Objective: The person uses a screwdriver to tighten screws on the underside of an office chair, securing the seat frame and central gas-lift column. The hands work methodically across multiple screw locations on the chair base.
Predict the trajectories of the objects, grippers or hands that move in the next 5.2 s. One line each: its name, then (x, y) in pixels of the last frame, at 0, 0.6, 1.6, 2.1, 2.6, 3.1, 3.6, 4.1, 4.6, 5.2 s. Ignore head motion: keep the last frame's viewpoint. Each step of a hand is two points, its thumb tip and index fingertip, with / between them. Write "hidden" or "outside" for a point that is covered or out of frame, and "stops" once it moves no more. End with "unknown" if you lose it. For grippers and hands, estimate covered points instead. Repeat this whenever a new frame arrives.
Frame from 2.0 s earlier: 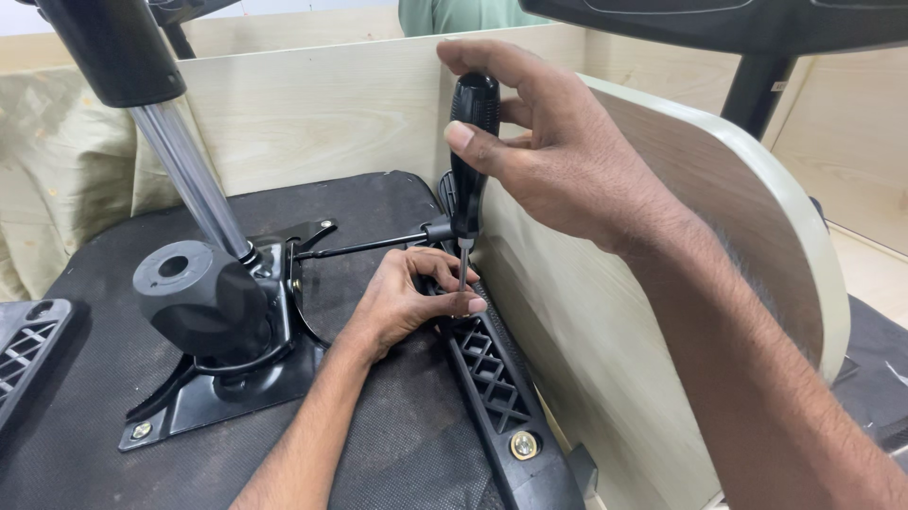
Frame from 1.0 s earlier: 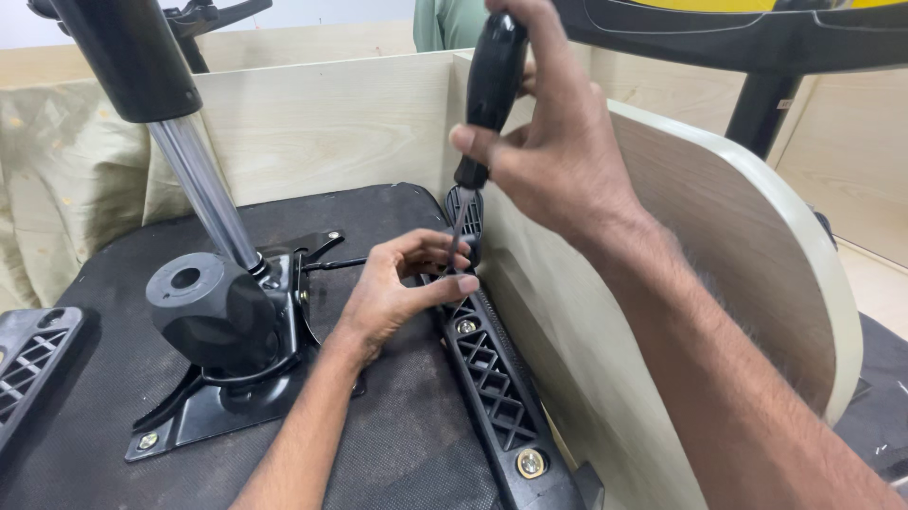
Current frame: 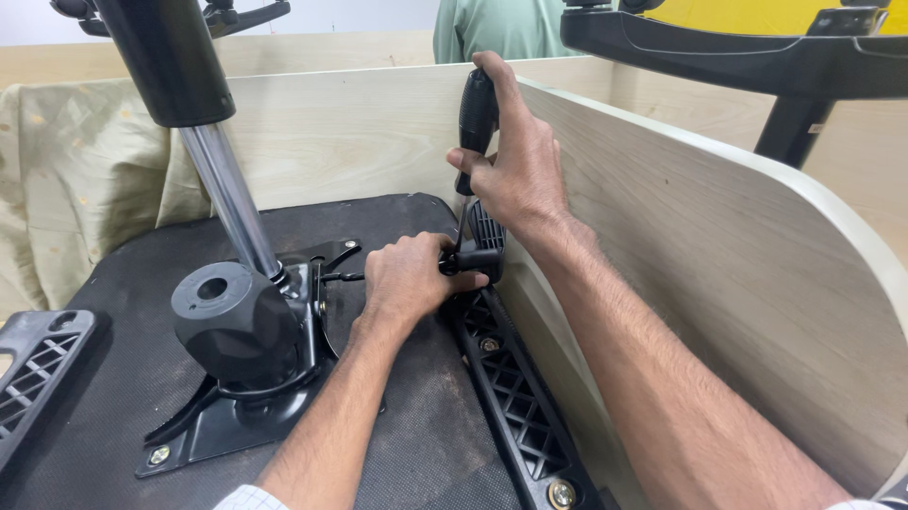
black-handled screwdriver: (474, 137) (474, 142) (456, 148) (476, 150) (454, 146) (451, 152) (448, 137) (469, 134) (455, 124) (455, 142)
left hand: (488, 286)/(459, 259) (488, 286)/(458, 260) (488, 284)/(455, 262) (480, 277)/(452, 240) (471, 234)/(446, 236) (462, 245)/(454, 237) (462, 245)/(450, 238) (463, 244)/(448, 236) (463, 250)/(449, 241) (453, 251)/(443, 247)
right hand: (451, 154)/(478, 59) (462, 160)/(474, 64) (433, 108)/(440, 60) (444, 111)/(482, 71) (452, 102)/(455, 59) (440, 115)/(450, 65) (429, 134)/(449, 61) (442, 127)/(477, 60) (438, 142)/(462, 65) (439, 151)/(461, 75)

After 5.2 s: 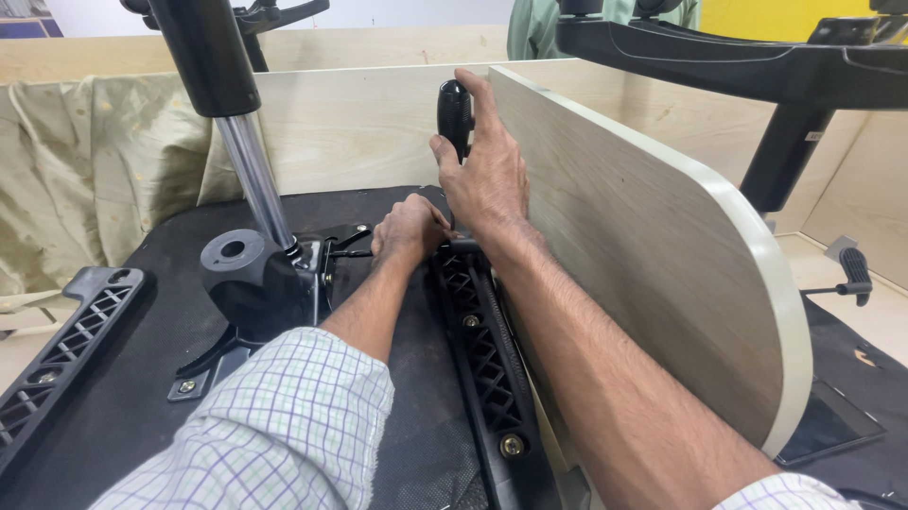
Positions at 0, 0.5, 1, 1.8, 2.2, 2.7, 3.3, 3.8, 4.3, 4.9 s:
black-handled screwdriver: (454, 135) (450, 136) (445, 138) (448, 141) (444, 139) (459, 142) (440, 137) (446, 123) (431, 123) (429, 128)
right hand: (440, 142)/(459, 75) (437, 114)/(451, 68) (425, 116)/(454, 86) (435, 101)/(441, 66) (436, 101)/(438, 63) (431, 105)/(464, 82) (428, 120)/(434, 74) (424, 110)/(453, 84) (404, 105)/(427, 80) (408, 107)/(426, 83)

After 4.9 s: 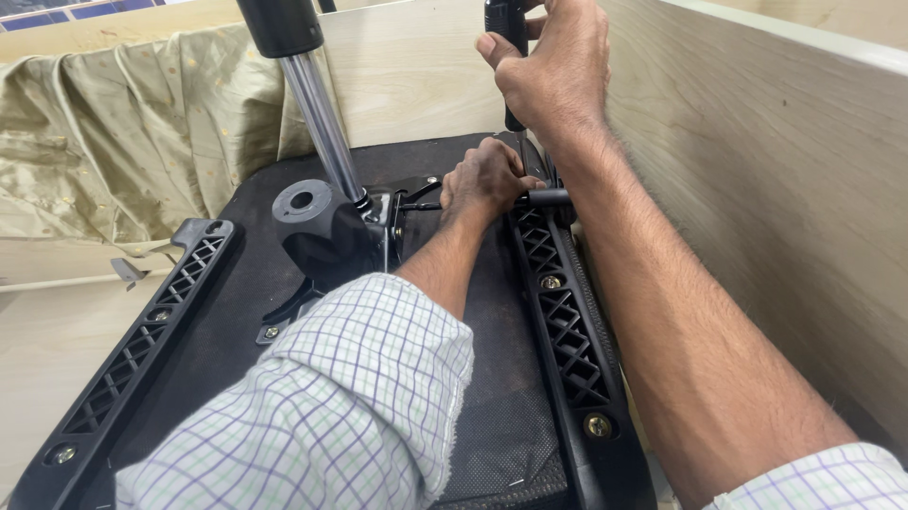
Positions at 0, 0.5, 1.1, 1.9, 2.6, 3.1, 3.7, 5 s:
black-handled screwdriver: (508, 64) (509, 52) (491, 62) (493, 49) (525, 67) (533, 52) (523, 71) (517, 73)
right hand: (483, 39)/(506, 6) (476, 39)/(517, 10) (459, 48)/(458, 8) (456, 48)/(489, 2) (506, 43)/outside (504, 39)/outside (509, 33)/outside (496, 34)/outside

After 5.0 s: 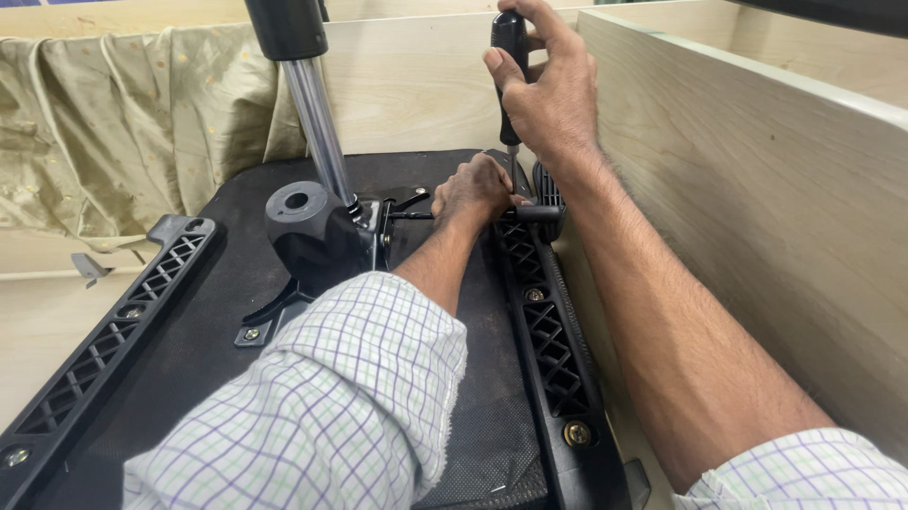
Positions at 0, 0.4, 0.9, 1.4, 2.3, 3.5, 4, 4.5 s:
black-handled screwdriver: (509, 92) (522, 78) (522, 91) (514, 78) (519, 77) (498, 94) (505, 96) (496, 95)
right hand: (492, 55)/(504, 8) (487, 61)/(535, 17) (526, 35)/(540, 16) (509, 39)/(516, 1) (492, 47)/(520, 18) (483, 48)/(501, 10) (480, 39)/(514, 5) (486, 44)/(496, 2)

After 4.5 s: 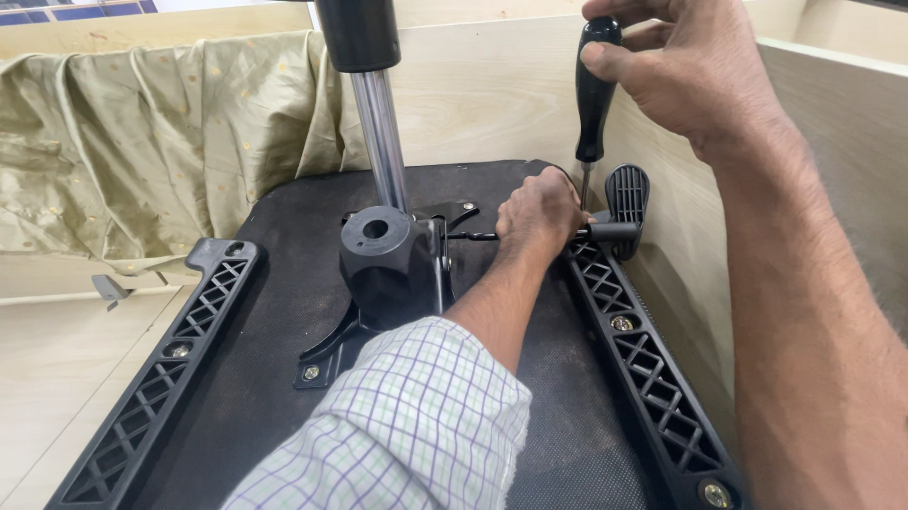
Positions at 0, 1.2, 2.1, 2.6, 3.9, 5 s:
black-handled screwdriver: (593, 108) (592, 106) (592, 112) (609, 104) (613, 86) (510, 228)
left hand: (593, 217)/(571, 208) (599, 218)/(573, 205) (600, 219)/(573, 208) (601, 220)/(577, 208) (541, 206)/(548, 181) (517, 386)/(505, 354)
right hand: (587, 50)/(601, 3) (585, 44)/(588, 14) (593, 72)/(590, 26) (583, 57)/(628, 5) (586, 39)/outside (500, 188)/(521, 95)

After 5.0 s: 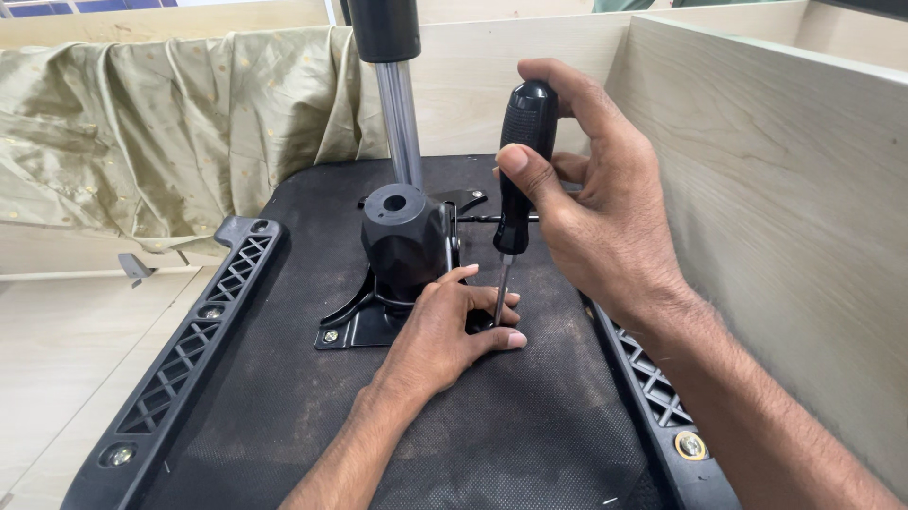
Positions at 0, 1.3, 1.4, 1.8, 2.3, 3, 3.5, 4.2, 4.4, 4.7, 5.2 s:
black-handled screwdriver: (518, 191) (507, 196) (502, 195) (505, 200) (485, 190) (507, 197) (498, 202) (500, 203) (488, 198) (487, 199) (509, 199)
left hand: (520, 350)/(510, 323) (528, 279)/(532, 281) (522, 286)/(528, 288) (524, 295)/(531, 299) (519, 295)/(522, 303) (524, 297)/(520, 297) (519, 305)/(501, 306) (519, 308)/(507, 308) (514, 305)/(507, 306) (511, 304)/(506, 301) (518, 312)/(504, 305)
right hand: (510, 154)/(530, 73) (479, 173)/(504, 81) (477, 177)/(502, 83) (463, 180)/(517, 95) (438, 171)/(485, 88) (456, 169)/(474, 117) (483, 172)/(464, 81) (462, 190)/(486, 94) (448, 195)/(480, 93) (467, 153)/(462, 58) (455, 171)/(507, 93)

